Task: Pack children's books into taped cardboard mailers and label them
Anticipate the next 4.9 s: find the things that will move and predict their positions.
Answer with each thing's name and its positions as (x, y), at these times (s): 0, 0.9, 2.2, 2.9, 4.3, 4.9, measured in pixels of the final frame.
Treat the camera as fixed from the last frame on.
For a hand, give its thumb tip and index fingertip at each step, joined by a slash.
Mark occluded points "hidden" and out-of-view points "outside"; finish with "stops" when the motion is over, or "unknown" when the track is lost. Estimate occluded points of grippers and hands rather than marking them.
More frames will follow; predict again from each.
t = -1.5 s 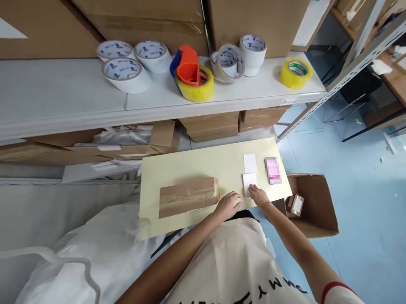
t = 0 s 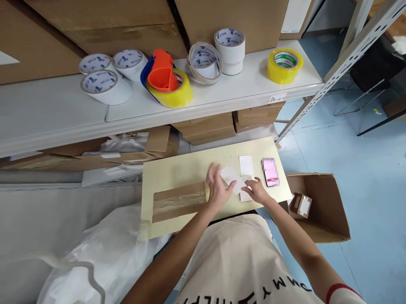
white adhesive label: (233, 178) (217, 177) (175, 230) (184, 230) (200, 224) (198, 186)
label backing paper: hidden hidden hidden hidden (182, 246) (100, 195)
left hand: (235, 181)/(230, 170) (219, 169)/(221, 171) (106, 283)/(137, 261) (156, 286)/(176, 267) (176, 249)/(173, 254) (90, 194)/(88, 199)
right hand: (241, 187)/(242, 189) (247, 199)/(246, 194) (150, 260)/(144, 253) (181, 267)/(169, 262) (199, 241)/(204, 240) (184, 210)/(194, 209)

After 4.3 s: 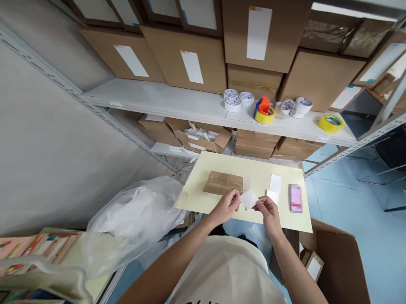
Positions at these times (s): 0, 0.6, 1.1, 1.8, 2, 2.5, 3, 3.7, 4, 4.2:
white adhesive label: (249, 198) (243, 172) (239, 184) (230, 181) (230, 190) (226, 187) (226, 188) (225, 186) (225, 187) (226, 189)
label backing paper: (244, 199) (194, 155) (194, 134) hidden hidden hidden hidden hidden hidden hidden
left hand: (243, 198)/(237, 202) (191, 152)/(187, 155) (203, 141)/(204, 138) (218, 185)/(214, 188) (217, 191)/(213, 194) (215, 186)/(210, 188) (215, 187)/(211, 187) (219, 190)/(227, 182) (216, 205)/(225, 189) (213, 204)/(222, 191)
right hand: (258, 200)/(256, 205) (245, 181)/(247, 187) (242, 189)/(243, 194) (236, 193)/(242, 187) (240, 195)/(241, 193) (235, 189)/(236, 189) (234, 191)/(236, 188) (226, 192)/(228, 183) (221, 201)/(229, 187) (223, 205)/(229, 191)

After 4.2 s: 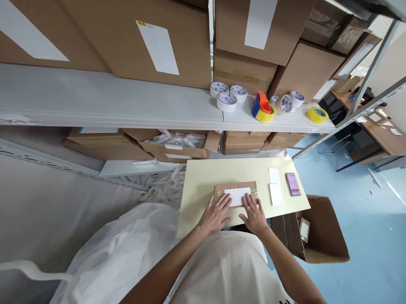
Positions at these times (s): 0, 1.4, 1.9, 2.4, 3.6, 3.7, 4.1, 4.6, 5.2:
taped cardboard mailer: (236, 194) (237, 194) (318, 206) (362, 238) (327, 251) hidden hidden hidden hidden
white adhesive label: (237, 197) (237, 197) (306, 210) (347, 237) hidden hidden hidden hidden hidden
left hand: (230, 217)/(234, 200) (227, 199)/(219, 190) (295, 199)/(284, 189) (341, 228)/(332, 211) (251, 224)/(245, 217) (235, 233)/(230, 226) (202, 274)/(199, 266) (191, 303)/(186, 296) outside
right hand: (240, 214)/(241, 197) (251, 199)/(255, 191) (325, 220)/(322, 214) (358, 255)/(365, 260) (277, 218)/(275, 205) (262, 222)/(258, 208) (223, 252)/(212, 245) (203, 265)/(193, 270) outside

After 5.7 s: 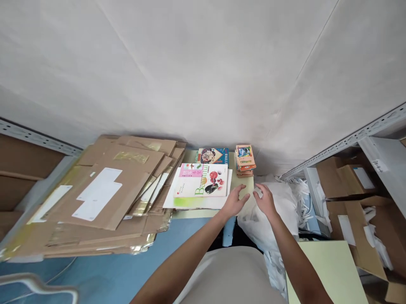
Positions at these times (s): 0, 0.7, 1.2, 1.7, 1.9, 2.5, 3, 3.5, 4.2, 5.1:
small orange children's book: (244, 155) (244, 153) (256, 168) (278, 258) outside outside outside outside outside outside
left hand: (249, 193)/(247, 186) (242, 162)/(239, 163) (250, 174)/(249, 174) (271, 229)/(270, 215) (294, 285)/(290, 274) outside outside outside outside outside
right hand: (255, 191)/(253, 184) (247, 171)/(250, 163) (260, 180)/(264, 175) (302, 268)/(302, 256) outside/(324, 303) outside outside outside outside outside

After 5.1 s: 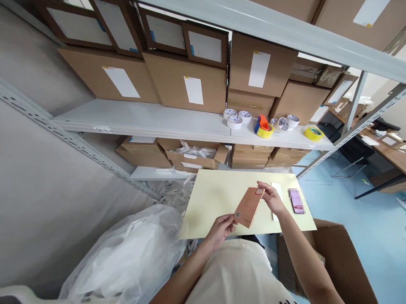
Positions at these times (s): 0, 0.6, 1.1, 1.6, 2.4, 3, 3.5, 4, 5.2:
small orange children's book: (249, 207) (250, 202) (244, 199) (242, 205) (206, 192) (206, 185) stops
orange and blue tape dispenser with yellow tape: (264, 127) (264, 127) (264, 127) (264, 127) (264, 127) (264, 127) (264, 127) (261, 127) (259, 198)
left hand: (236, 217)/(237, 221) (235, 207)/(237, 205) (235, 206)/(236, 205) (235, 210)/(231, 211) unknown
right hand: (260, 191)/(258, 184) (258, 188)/(258, 192) (260, 193)/(254, 190) (250, 211)/(247, 205) (213, 199)/(213, 194) (212, 195)/(214, 187) (242, 176)/(241, 169) (265, 127)/(264, 125) (263, 207)/(265, 198)

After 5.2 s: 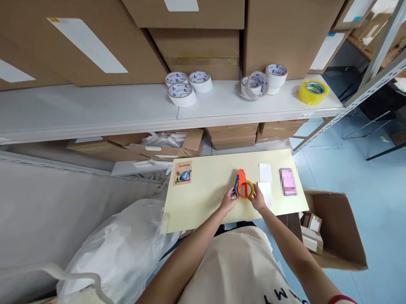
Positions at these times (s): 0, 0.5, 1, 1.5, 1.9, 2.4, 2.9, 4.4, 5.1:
white foam wrapping sheet: hidden hidden hidden hidden hidden (94, 267) (80, 287) outside (50, 287)

